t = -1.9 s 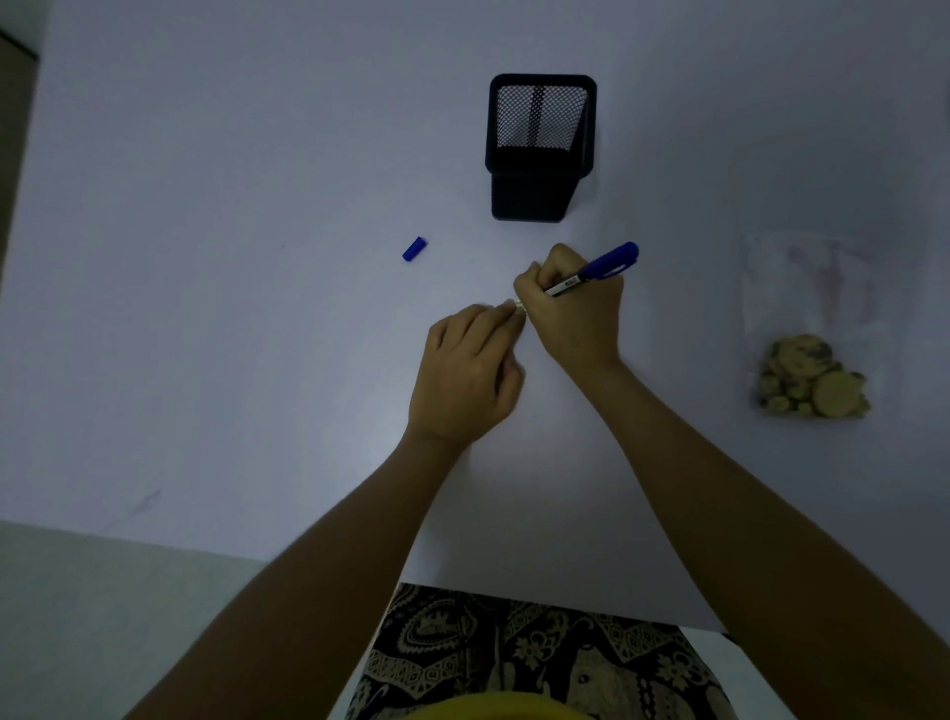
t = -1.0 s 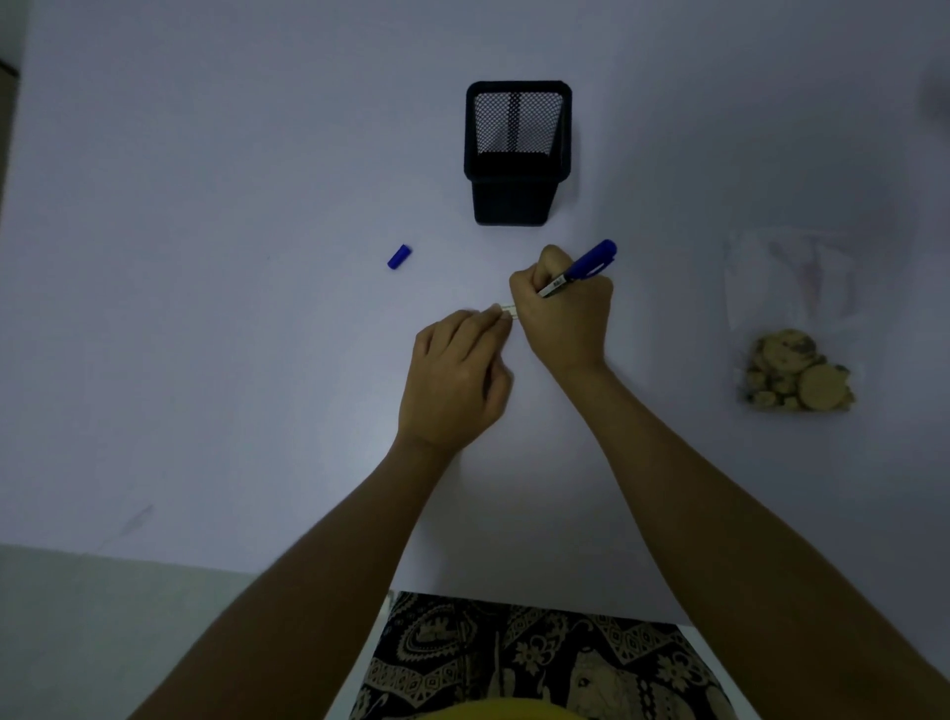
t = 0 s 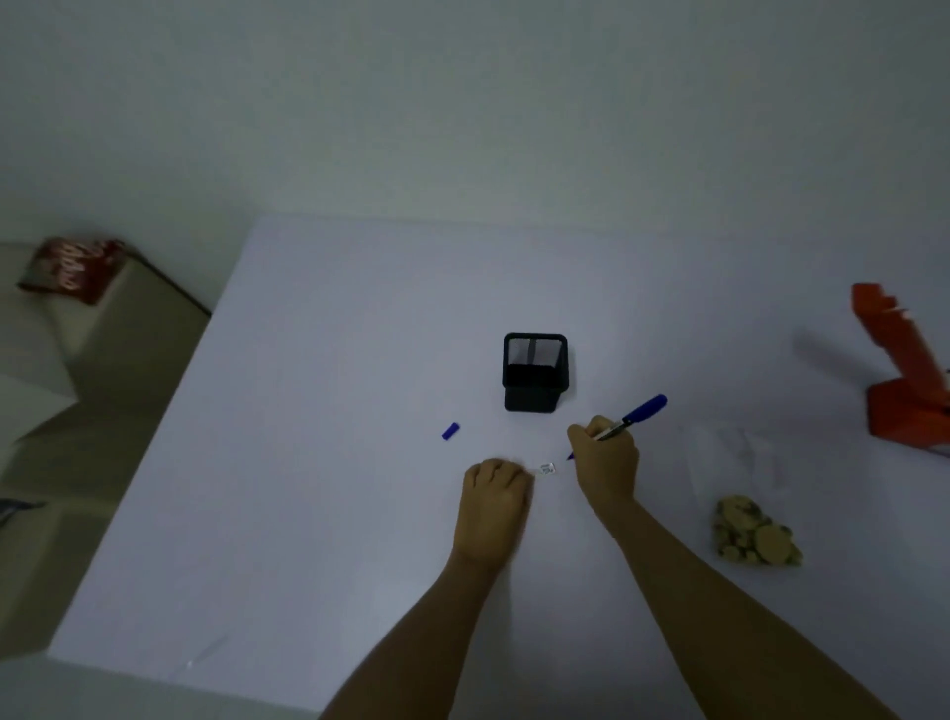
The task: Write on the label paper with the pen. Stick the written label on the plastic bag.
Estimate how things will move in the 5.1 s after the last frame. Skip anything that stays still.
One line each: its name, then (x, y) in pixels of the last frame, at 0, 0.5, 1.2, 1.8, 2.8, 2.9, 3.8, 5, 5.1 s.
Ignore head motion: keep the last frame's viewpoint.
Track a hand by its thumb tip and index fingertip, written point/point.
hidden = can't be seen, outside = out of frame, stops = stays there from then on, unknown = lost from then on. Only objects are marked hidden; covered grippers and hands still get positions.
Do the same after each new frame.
blue marker pen: (622, 425) (637, 413) (631, 321) (681, 280) (625, 276) (603, 323) (548, 357) stops
small blue pen cap: (450, 430) (458, 427) (490, 339) (541, 302) (545, 288) (556, 338) hidden hidden hidden
small white label: (542, 469) (542, 469) (542, 469) (542, 469) (542, 469) (542, 469) (543, 468) (545, 394) (556, 371)
left hand: (529, 516)/(528, 494) (459, 442)/(458, 419) (476, 345)/(483, 337) (516, 308)/(532, 298) (502, 273)/(498, 253) (485, 318)/(482, 308) (534, 470)/(520, 462) (526, 373)/(533, 370) (534, 347)/(535, 331)
right hand: (579, 432)/(588, 449) (581, 405)/(583, 427) (557, 326)/(539, 325) (579, 285)/(569, 283) (629, 271)/(613, 278) (609, 310)/(595, 318) (571, 435)/(581, 437) (559, 386)/(560, 366) (570, 357)/(573, 336)

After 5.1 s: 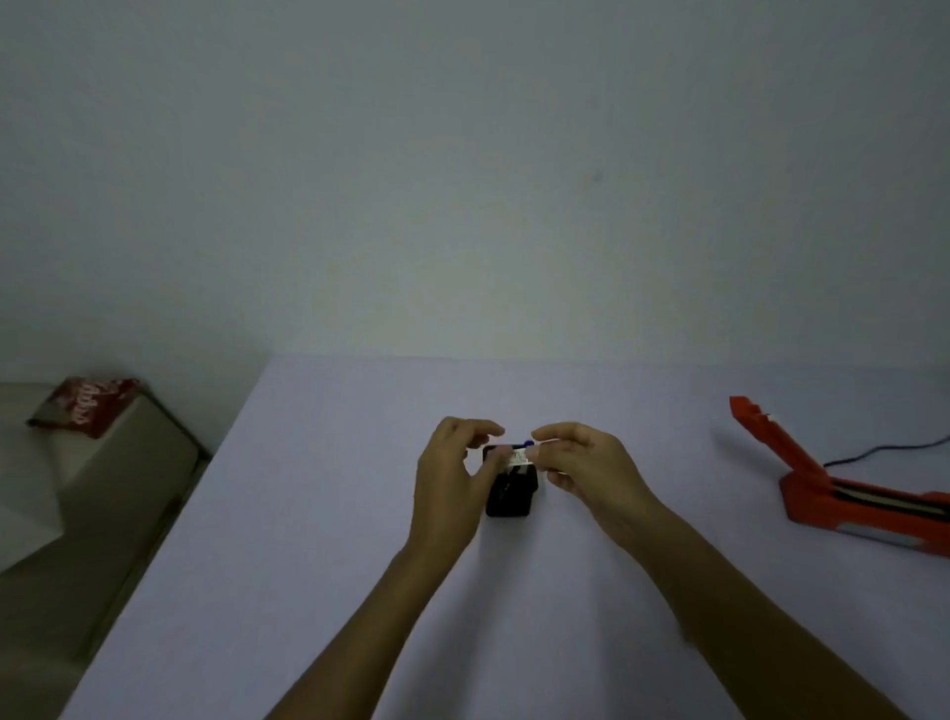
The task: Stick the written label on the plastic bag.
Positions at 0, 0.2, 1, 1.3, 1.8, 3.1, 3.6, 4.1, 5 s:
small white label: (518, 457) (516, 426) (506, 431) (497, 435) (485, 441) (486, 514) (615, 523) (717, 531) (690, 552)
left hand: (504, 447)/(504, 435) (514, 428)/(517, 417) (504, 426)/(509, 411) (490, 428)/(502, 417) (477, 438)/(488, 422) (471, 497)/(476, 503) (685, 514)/(690, 509) (691, 529)/(691, 537) (673, 551)/(670, 561)
right hand: (529, 453)/(531, 438) (519, 419)/(517, 411) (517, 417)/(511, 407) (510, 424)/(504, 415) (498, 430)/(494, 415) (549, 534)/(540, 528) (703, 500)/(684, 508) (730, 536)/(722, 538) (701, 553)/(705, 559)

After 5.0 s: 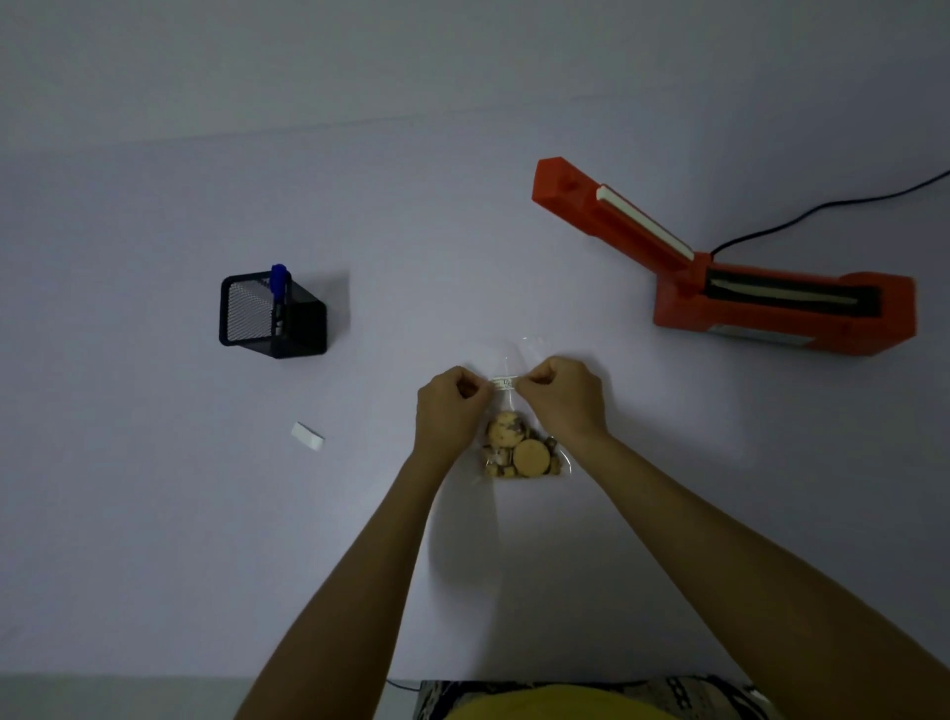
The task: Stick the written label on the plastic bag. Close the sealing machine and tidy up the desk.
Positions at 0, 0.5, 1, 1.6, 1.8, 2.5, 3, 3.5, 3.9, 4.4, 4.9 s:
small white label: (502, 383) (504, 384) (508, 387) (519, 386) (519, 386) (509, 385) (444, 241) (441, 231) stops
clear plastic bag of wooden discs: (518, 419) (518, 419) (518, 419) (518, 419) (518, 419) (517, 417) (454, 273) (446, 260) stops
red heat sealing machine: (779, 306) (779, 306) (779, 306) (779, 306) (779, 306) (779, 306) (779, 306) (779, 306) (779, 306) (779, 306) (800, 304)
left hand: (487, 382)/(483, 393) (498, 373)/(479, 382) (498, 376)/(474, 383) (505, 378)/(474, 380) (507, 373)/(472, 377) (461, 421)/(466, 422) (405, 284)/(405, 282) (388, 259)/(390, 257) (548, 265)/(541, 241) (621, 273)/(583, 233) (711, 261)/(698, 204)
right hand: (521, 381)/(525, 387) (503, 375)/(543, 368) (522, 379)/(549, 369) (536, 383)/(552, 369) (570, 390)/(582, 381) (562, 427)/(559, 426) (501, 284)/(496, 270) (512, 327)/(514, 311) (806, 405)/(815, 391) (887, 363)/(900, 274) (894, 357)/(896, 287)

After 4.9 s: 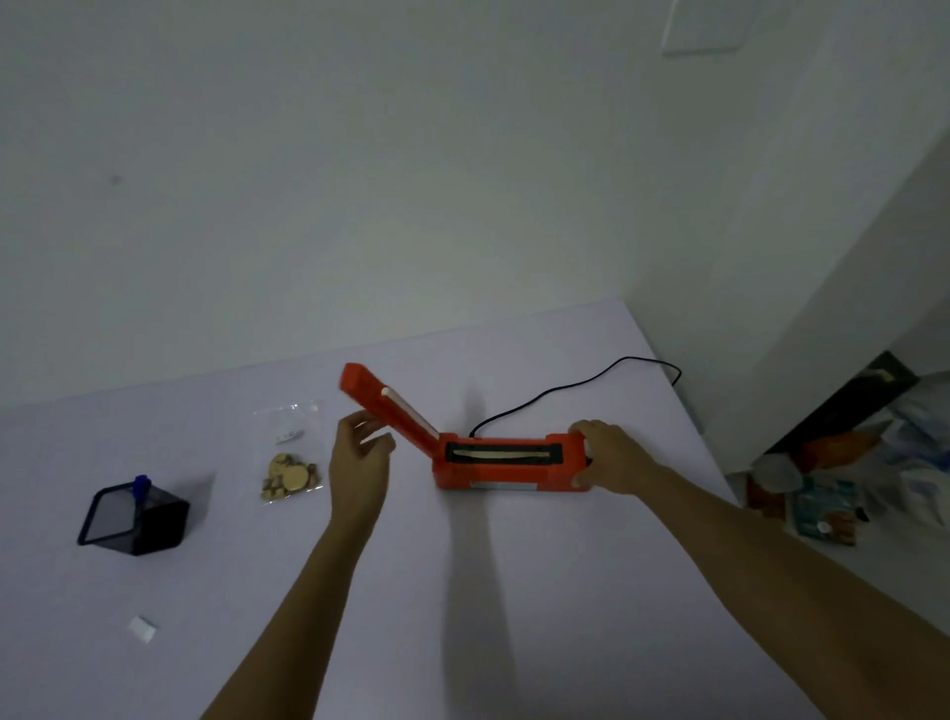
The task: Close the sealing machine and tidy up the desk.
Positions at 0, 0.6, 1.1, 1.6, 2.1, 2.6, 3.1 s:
red heat sealing machine: (511, 460) (512, 456) (511, 456) (482, 437) (437, 376) (440, 373) (423, 387)
left hand: (389, 443)/(377, 412) (495, 481)/(512, 437) (457, 479)/(467, 434) (426, 467)/(431, 420) (382, 407)/(383, 374) (389, 396)/(386, 366) (366, 463)/(363, 421)
right hand: (575, 490)/(572, 441) (571, 489)/(572, 435) (568, 487)/(571, 433) (536, 467)/(534, 416) (485, 397)/(486, 356) (487, 400)/(494, 352) (485, 469)/(514, 427)

